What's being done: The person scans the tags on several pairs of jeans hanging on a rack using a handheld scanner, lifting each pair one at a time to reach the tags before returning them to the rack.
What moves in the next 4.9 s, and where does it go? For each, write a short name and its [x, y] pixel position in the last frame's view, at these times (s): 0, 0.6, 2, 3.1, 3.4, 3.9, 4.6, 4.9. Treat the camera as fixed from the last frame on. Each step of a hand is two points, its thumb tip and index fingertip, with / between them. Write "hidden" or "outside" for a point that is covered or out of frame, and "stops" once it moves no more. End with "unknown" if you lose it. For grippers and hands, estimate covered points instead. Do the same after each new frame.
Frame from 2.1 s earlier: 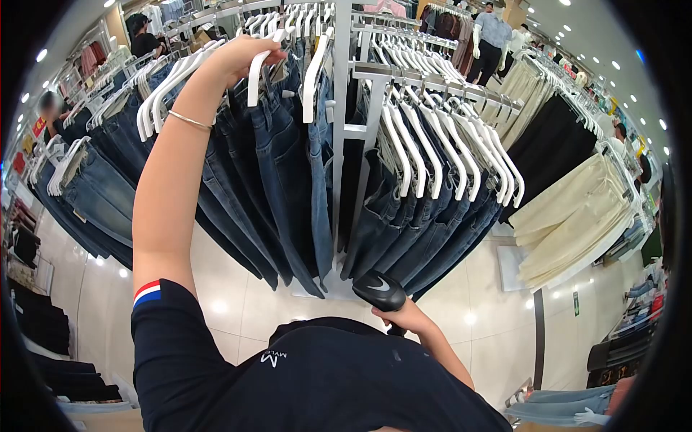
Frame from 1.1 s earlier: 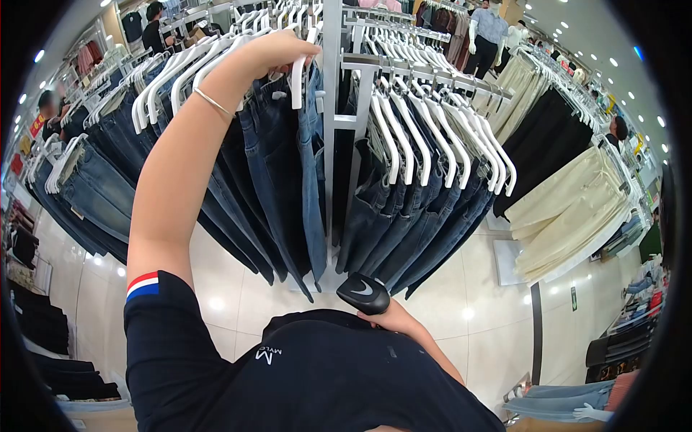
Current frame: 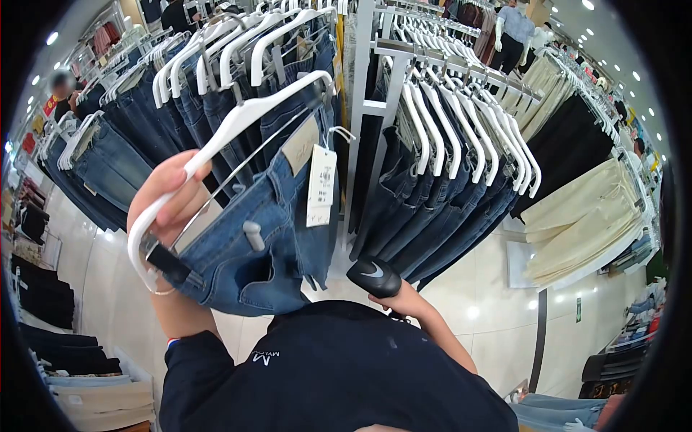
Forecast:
black handheld barcode scanner: [375, 278] [334, 268] [266, 284] [318, 287] [325, 293] [373, 286] [431, 261] [446, 263]
blue jeans with white tag on white hanger: [265, 232] [219, 259] [202, 289] [209, 285] [218, 273] [243, 218] [302, 130] [320, 135]
left hand: [179, 163]/[196, 171] [104, 252]/[120, 249] [83, 294]/[100, 293] [84, 291]/[100, 291] [95, 267]/[115, 270] [146, 120]/[167, 139] outside [329, 5]/[330, 18]
right hand: [369, 296]/[376, 290] [327, 292]/[332, 281] [264, 305]/[269, 247] [301, 309]/[311, 299] [308, 314]/[319, 301] [355, 305]/[365, 300] [419, 279]/[422, 271] [436, 283]/[437, 277]

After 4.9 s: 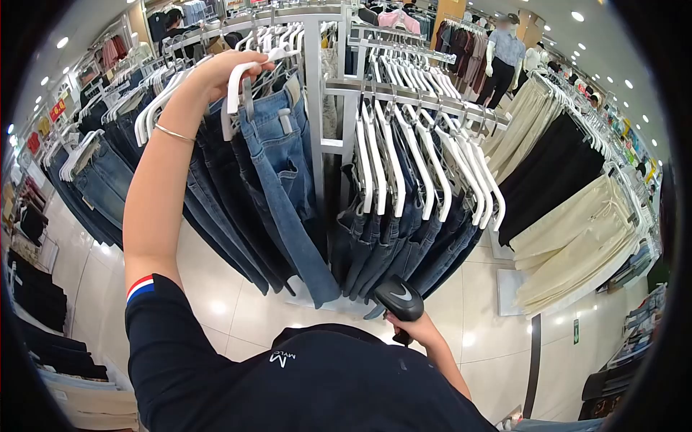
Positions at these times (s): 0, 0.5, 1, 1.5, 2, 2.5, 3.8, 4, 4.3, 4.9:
black handheld barcode scanner: [399, 299] [408, 305] [412, 310] [410, 315] [408, 315] [398, 293] [386, 281] stops
blue jeans with white tag on white hanger: [283, 173] [282, 180] [277, 159] stops
dark jeans with brown tag on white hanger: [350, 221] [350, 221] [350, 221] [350, 221] [350, 221] [350, 221] [339, 214] [339, 216] [338, 210] [344, 227]
left hand: [267, 56]/[271, 67] [268, 71]/[255, 76] [369, 182]/[358, 176] [376, 154]/[369, 165] [371, 135]/[374, 141] [382, 136]/[386, 139] [369, 138]/[369, 142] [369, 137]/[369, 141] [364, 122]/[367, 132] [367, 154]/[367, 159]
right hand: [386, 318]/[391, 312] [399, 323]/[403, 317] [405, 327]/[410, 324] [403, 331]/[409, 331] [402, 332]/[406, 329] [392, 309]/[394, 304] [381, 294]/[384, 281] stops

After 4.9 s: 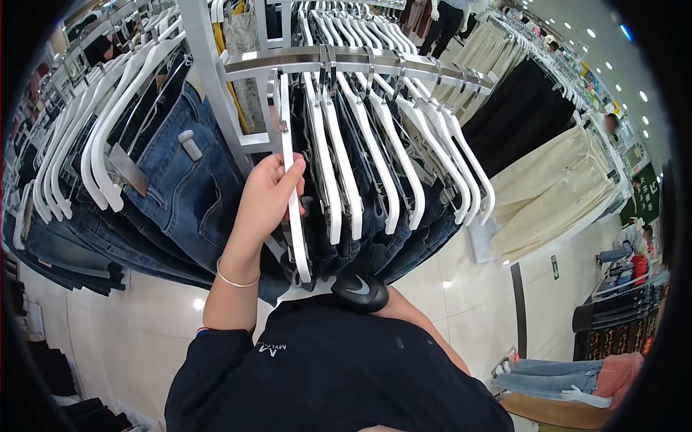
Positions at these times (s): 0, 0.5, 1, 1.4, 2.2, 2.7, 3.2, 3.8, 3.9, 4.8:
black handheld barcode scanner: [360, 291] [356, 294] [369, 313] [397, 343] [407, 364] [403, 358] [390, 348] [383, 346] [384, 345] [393, 310]
dark jeans with brown tag on white hanger: [294, 238] [290, 253] [280, 272] [284, 311] [240, 376] [248, 379] [249, 374] [252, 372] [253, 371] [249, 325]
left hand: [301, 160]/[303, 162] [277, 186]/[290, 189] [255, 232]/[278, 231] [243, 332]/[267, 309] outside outside outside outside outside [166, 326]/[216, 317]
right hand: [361, 308]/[359, 291] [356, 310]/[356, 296] [370, 336]/[368, 315] [398, 362]/[396, 344] [410, 382]/[405, 365] [406, 377]/[400, 360] [387, 370]/[387, 351] [382, 369]/[383, 357] [381, 368]/[382, 356] [387, 333]/[386, 314]

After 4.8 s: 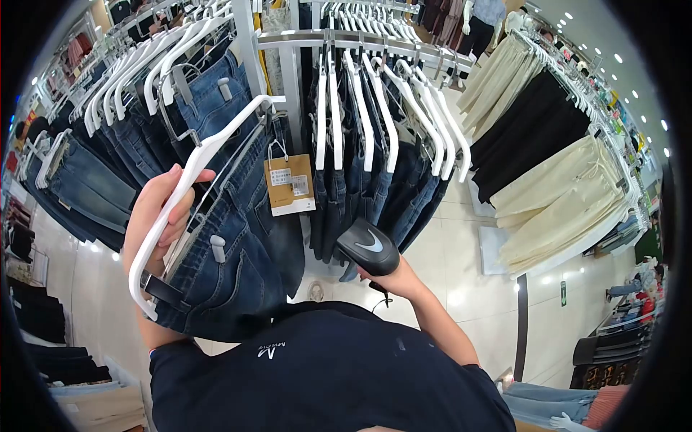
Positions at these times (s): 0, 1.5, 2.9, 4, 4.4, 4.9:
black handheld barcode scanner: [368, 248] [306, 140] [319, 160] [337, 223] [368, 238] [410, 252]
dark jeans with brown tag on white hanger: [240, 254] [230, 214] [281, 167] [293, 165] [298, 167] [298, 182]
left hand: [174, 166]/[210, 175] [225, 136]/[251, 130] [295, 82]/[306, 84] [301, 86]/[309, 91] [304, 90]/[294, 79] [326, 95]/[312, 100]
right hand: [358, 270]/[361, 254] [282, 157]/[290, 141] [298, 177]/[310, 158] [336, 243]/[330, 215] [370, 261]/[360, 232] [405, 275]/[398, 243]

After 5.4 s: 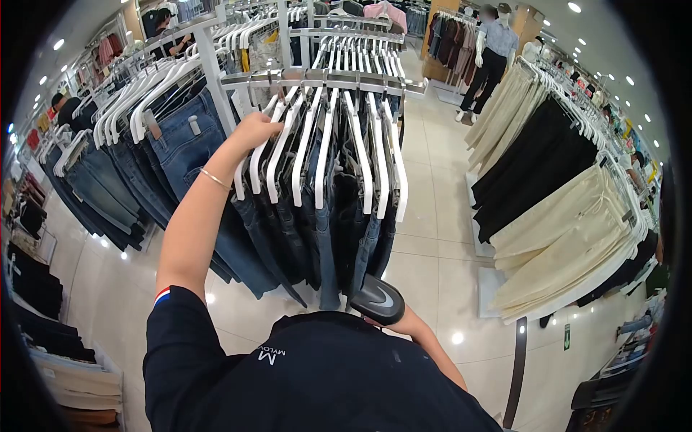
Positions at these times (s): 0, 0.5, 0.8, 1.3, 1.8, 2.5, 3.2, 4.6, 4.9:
black handheld barcode scanner: [377, 300] [391, 299] [386, 302] [385, 300] [376, 297] [363, 299] [329, 310] [302, 244] [304, 242]
dark jeans with brown tag on white hanger: [249, 211] [241, 219] [228, 218] [224, 193] stops
dark jeans with pale waistband lining on white hanger: [267, 216] [267, 216] [267, 216] [267, 222] [263, 232] [248, 262] [238, 284] [232, 274] [242, 269]
left hand: [282, 126]/[273, 134] [264, 151]/[256, 148] [267, 152]/[258, 153] [274, 159]/[265, 154] [267, 187]/[269, 177] [239, 245]/[245, 233] [228, 257]/[238, 250] [241, 255]/[249, 251] [247, 246]/[253, 245]
right hand: [366, 323]/[366, 293] [381, 321]/[381, 293] [379, 323]/[377, 296] [377, 318]/[377, 293] [369, 317]/[366, 293] [358, 320]/[354, 295] [330, 331]/[322, 309] [314, 261]/[296, 226] [309, 262]/[302, 234]

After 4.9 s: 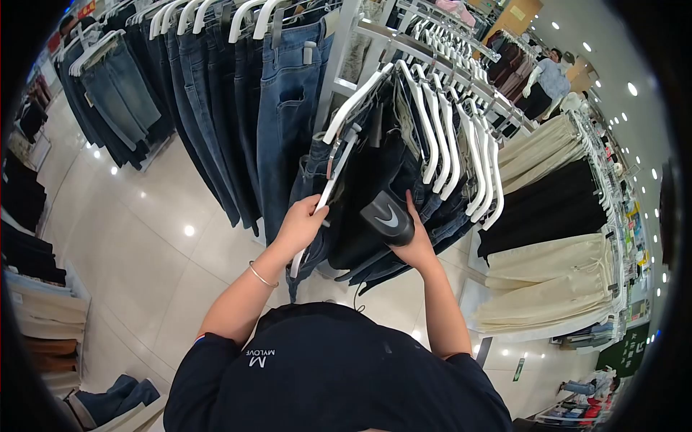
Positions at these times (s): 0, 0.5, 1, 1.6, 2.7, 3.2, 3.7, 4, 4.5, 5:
black handheld barcode scanner: [388, 219] [410, 215] [408, 214] [404, 220] [328, 273] [335, 275] [458, 217] [480, 42] [425, 30] [430, 26]
dark jeans with pale waistband lining on white hanger: [316, 232] [322, 224] [320, 225] [286, 275] [210, 329] [223, 337] [217, 332] [216, 328] [214, 320] [216, 322]
left hand: [327, 208]/[330, 207] [339, 187]/[339, 187] [330, 204]/[330, 202] [219, 289]/[249, 256] [108, 351]/[140, 291] [118, 350]/[152, 293] [120, 340]/[159, 289] [125, 345]/[163, 291] [132, 358]/[162, 299] [135, 354]/[170, 294]
right hand: [387, 241]/[388, 211] [408, 237]/[419, 200] [405, 235]/[417, 198] [393, 239]/[408, 200] [318, 294]/[321, 286] [325, 297]/[329, 291] [429, 244]/[434, 226] [457, 70]/[464, 64] [432, 57]/[437, 35] [437, 51]/[443, 34]

